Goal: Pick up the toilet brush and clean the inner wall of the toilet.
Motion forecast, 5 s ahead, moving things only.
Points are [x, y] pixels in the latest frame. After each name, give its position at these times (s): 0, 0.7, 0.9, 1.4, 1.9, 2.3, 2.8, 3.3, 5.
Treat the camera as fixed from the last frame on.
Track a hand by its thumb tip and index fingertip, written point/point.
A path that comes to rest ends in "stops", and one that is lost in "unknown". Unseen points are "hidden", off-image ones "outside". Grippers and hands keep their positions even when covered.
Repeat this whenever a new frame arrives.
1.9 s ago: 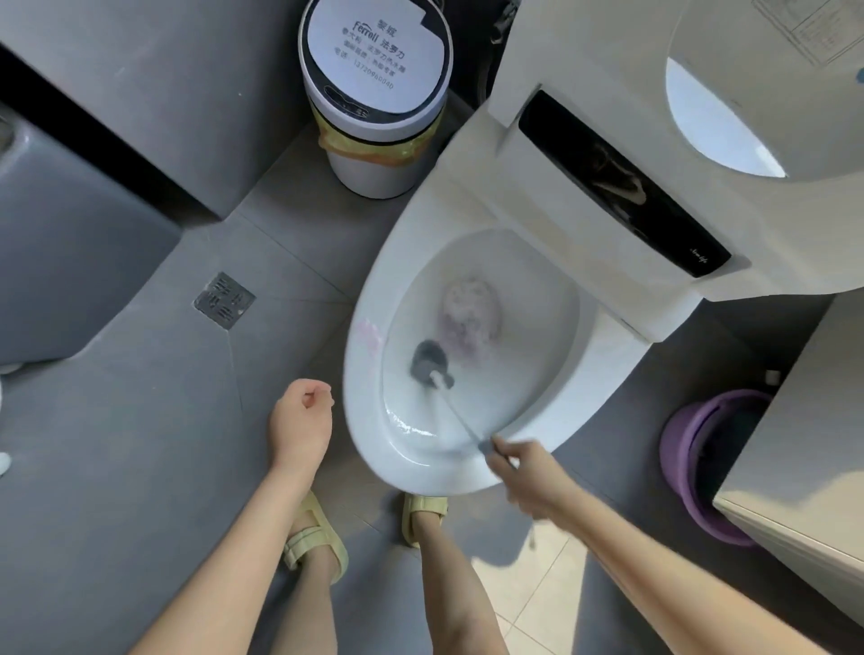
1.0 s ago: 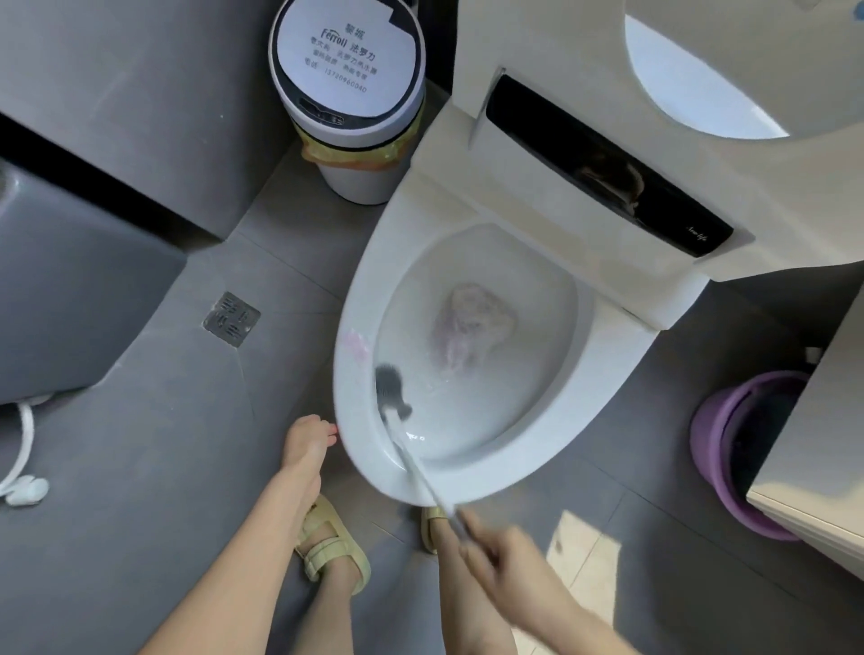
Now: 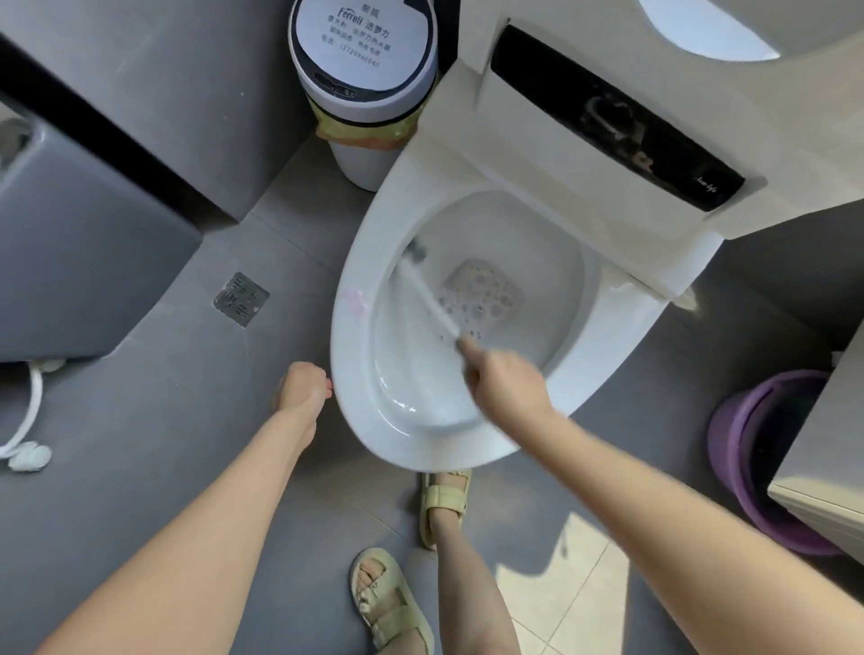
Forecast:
white and grey toilet brush: [440, 312] [414, 398] [466, 320] [509, 338] [448, 430] [448, 415] [450, 345] [452, 333] hidden
left hand: [313, 377]/[321, 372] [315, 381]/[332, 375] [323, 381]/[333, 394] [339, 376]/[335, 382] [337, 371]/[332, 371] [337, 379]/[331, 380] [334, 370]/[333, 376] [334, 368]/[331, 372] [265, 402]/[271, 382]
right hand: [473, 345]/[464, 322] [450, 437]/[442, 434] [489, 346]/[484, 356] [545, 329]/[547, 340] [494, 444]/[482, 424] [497, 427]/[491, 408] [479, 356]/[468, 364] [474, 347]/[475, 340] unknown

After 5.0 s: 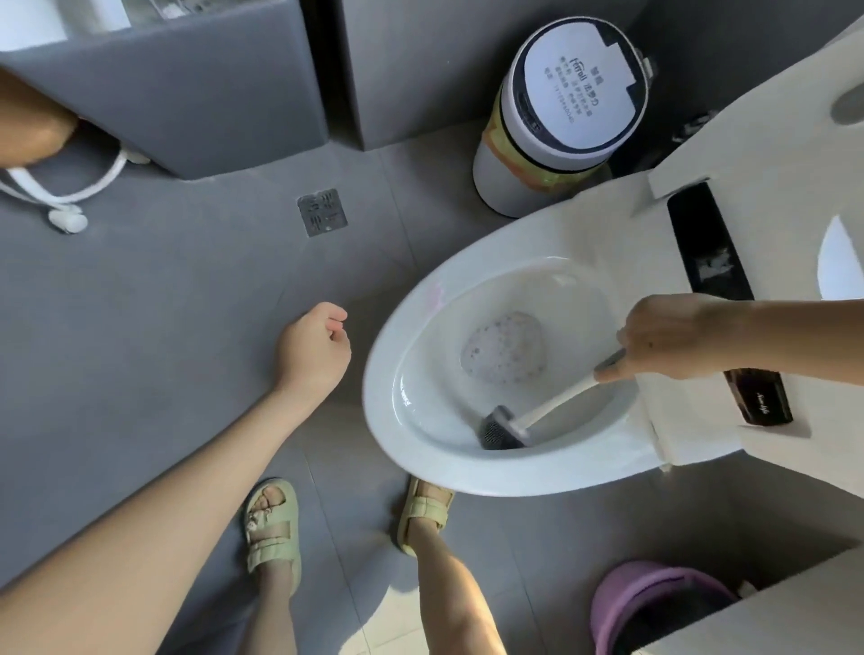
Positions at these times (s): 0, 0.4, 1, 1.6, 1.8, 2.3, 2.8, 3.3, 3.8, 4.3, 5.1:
white and grey toilet brush: hidden hidden [487, 406] [545, 439] [486, 404] [487, 410] [590, 429] [496, 444] [571, 376] [549, 372] [518, 357]
left hand: [330, 330]/[340, 316] [334, 313]/[335, 285] [351, 322]/[361, 308] [359, 317]/[367, 303] [367, 312]/[376, 298] [383, 304]/[393, 292] [398, 286]/[409, 273] [388, 213]/[406, 212] [437, 194]/[453, 199] [456, 210]/[471, 216] [461, 214]/[474, 218]

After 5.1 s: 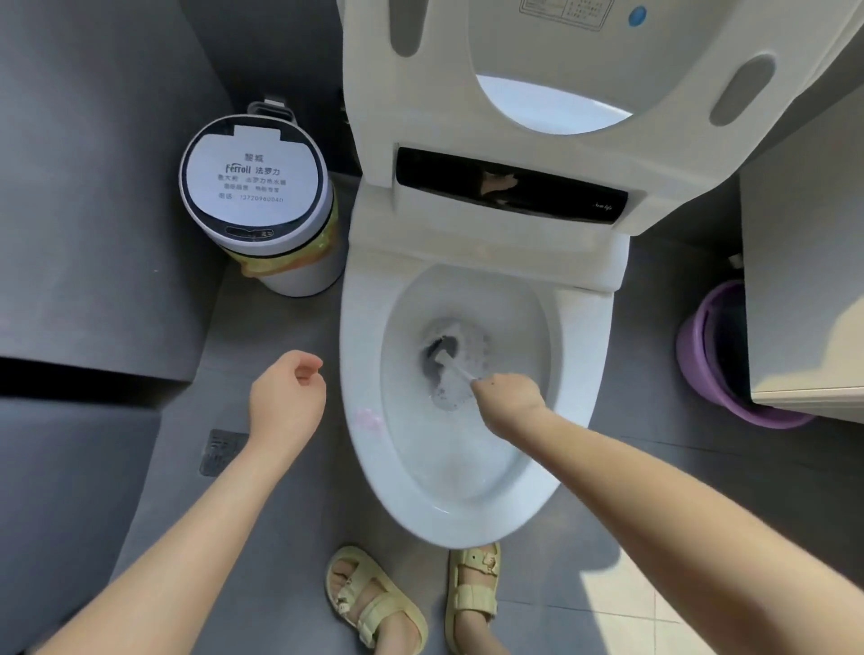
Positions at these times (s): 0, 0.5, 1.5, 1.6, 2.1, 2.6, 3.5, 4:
white and grey toilet brush: [464, 374] [464, 395] [437, 348] [449, 412] [456, 349] [500, 332] [536, 341] [531, 391]
left hand: [306, 374]/[317, 359] [299, 376]/[310, 361] [323, 389]/[331, 370] [324, 384]/[331, 367] [350, 367]/[356, 348] [280, 384]/[296, 368] [239, 398]/[263, 381] [273, 400]/[290, 386]
right hand: [504, 400]/[487, 392] [476, 411]/[469, 422] [489, 381]/[461, 347] [533, 457]/[487, 422] [489, 382]/[475, 366] [514, 357]/[499, 361] [592, 321]/[585, 327] [568, 331]/[541, 346]

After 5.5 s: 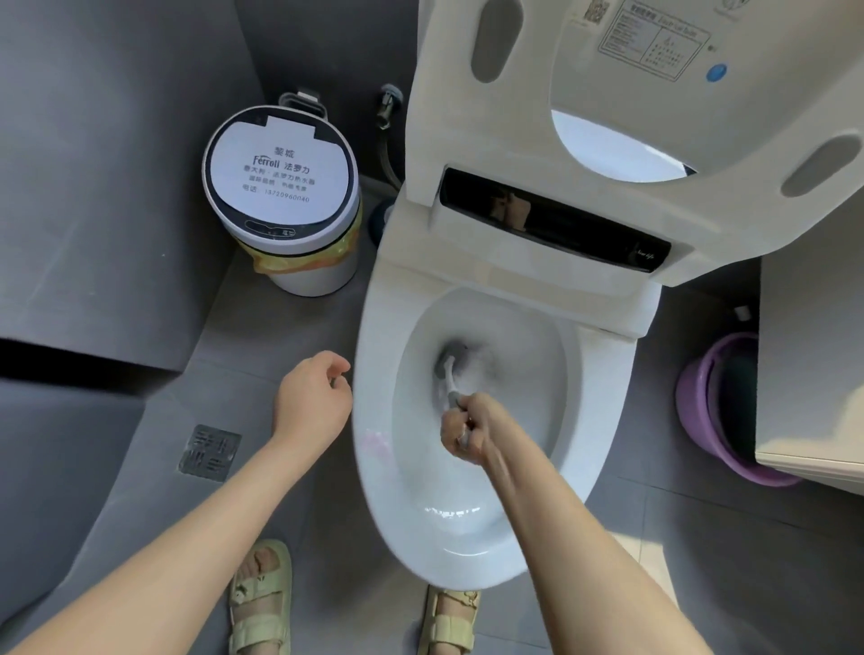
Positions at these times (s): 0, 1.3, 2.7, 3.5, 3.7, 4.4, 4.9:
white and grey toilet brush: [452, 393] [517, 435] [514, 381] [524, 496] [541, 539] [452, 560] [463, 564]
left hand: [329, 377]/[343, 362] [297, 346]/[318, 332] [281, 343]/[298, 332] [255, 430]/[275, 404] [253, 474]/[274, 444] [169, 615]/[203, 564] [158, 607]/[200, 562]
right hand: [451, 411]/[463, 414] [538, 467]/[525, 476] [527, 431]/[519, 420] [594, 564]/[564, 538] [625, 585]/[589, 570] [548, 644]/[499, 583] [510, 652]/[483, 601]

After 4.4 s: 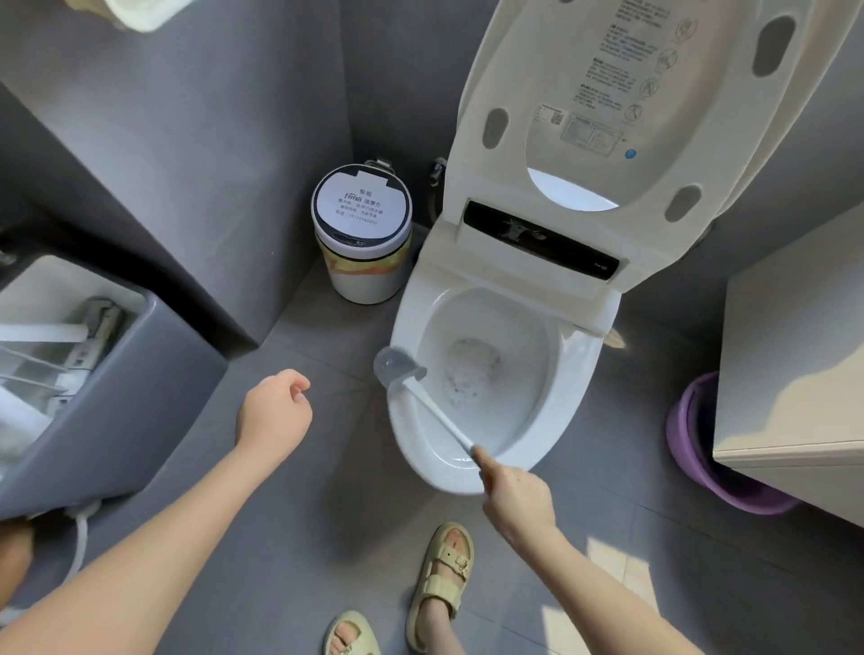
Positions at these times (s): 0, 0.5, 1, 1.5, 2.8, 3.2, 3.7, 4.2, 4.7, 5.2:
white and grey toilet brush: [444, 420] [450, 422] [488, 384] [493, 357] [467, 348] [485, 331] [533, 308] [504, 302] [408, 405] [207, 435]
white toilet seat ring: [560, 219] [560, 219] [560, 219] [560, 219] [560, 219] [560, 219] [560, 219] [561, 213] [593, 152] [525, 293]
left hand: [287, 394]/[302, 382] [283, 386]/[302, 378] [328, 330]/[342, 325] [368, 271]/[378, 269] [458, 337]/[451, 354] [486, 351]/[486, 346] [525, 318]/[526, 319] [498, 317]/[492, 323] [401, 432]/[384, 443] [198, 479]/[191, 497]
right hand: [499, 475]/[473, 442] [474, 473]/[461, 453] [499, 413]/[490, 416] [509, 377]/[498, 380] [472, 362]/[466, 357] [520, 361]/[498, 366] [831, 91]/[823, 79] [804, 15]/[794, 29] [749, 223]/[755, 233] [600, 484]/[585, 447]

